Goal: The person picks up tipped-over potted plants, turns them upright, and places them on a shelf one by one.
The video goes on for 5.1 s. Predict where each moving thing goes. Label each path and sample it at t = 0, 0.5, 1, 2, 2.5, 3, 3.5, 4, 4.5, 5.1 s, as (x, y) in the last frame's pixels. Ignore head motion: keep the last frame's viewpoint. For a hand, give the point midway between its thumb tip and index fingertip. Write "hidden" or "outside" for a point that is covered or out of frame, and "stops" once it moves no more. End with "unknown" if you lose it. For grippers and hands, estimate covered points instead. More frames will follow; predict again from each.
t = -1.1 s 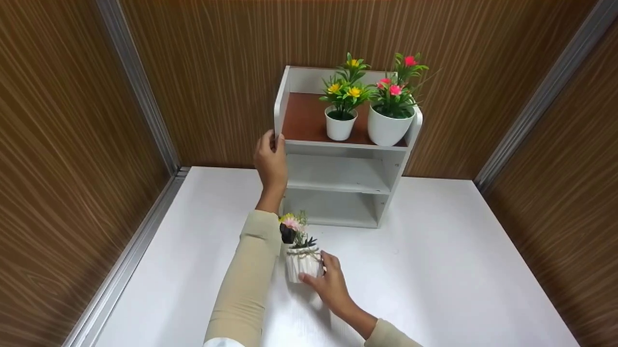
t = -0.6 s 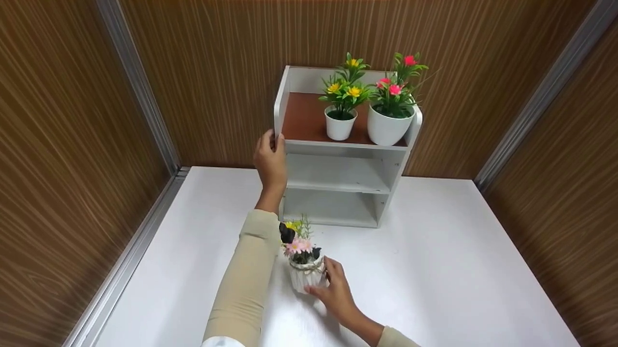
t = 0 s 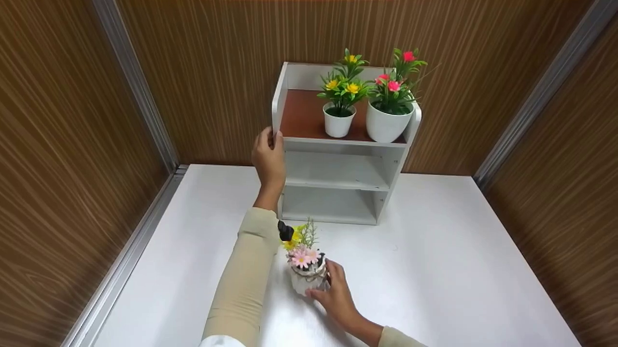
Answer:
white ribbed pot with pink and yellow flowers: (307, 273) (308, 276) (309, 275) (308, 274) (308, 274) (315, 263) (322, 245) (325, 216) (321, 177) (314, 149)
right hand: (319, 272) (318, 276) (319, 274) (318, 268) (319, 267) (323, 255) (330, 236) (334, 206) (328, 167) (323, 139)

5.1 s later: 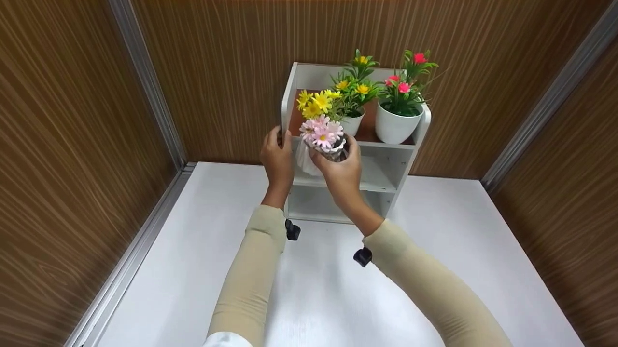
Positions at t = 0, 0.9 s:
white ribbed pot with pink and yellow flowers: (323, 148) (317, 124)
right hand: (332, 139) (325, 117)

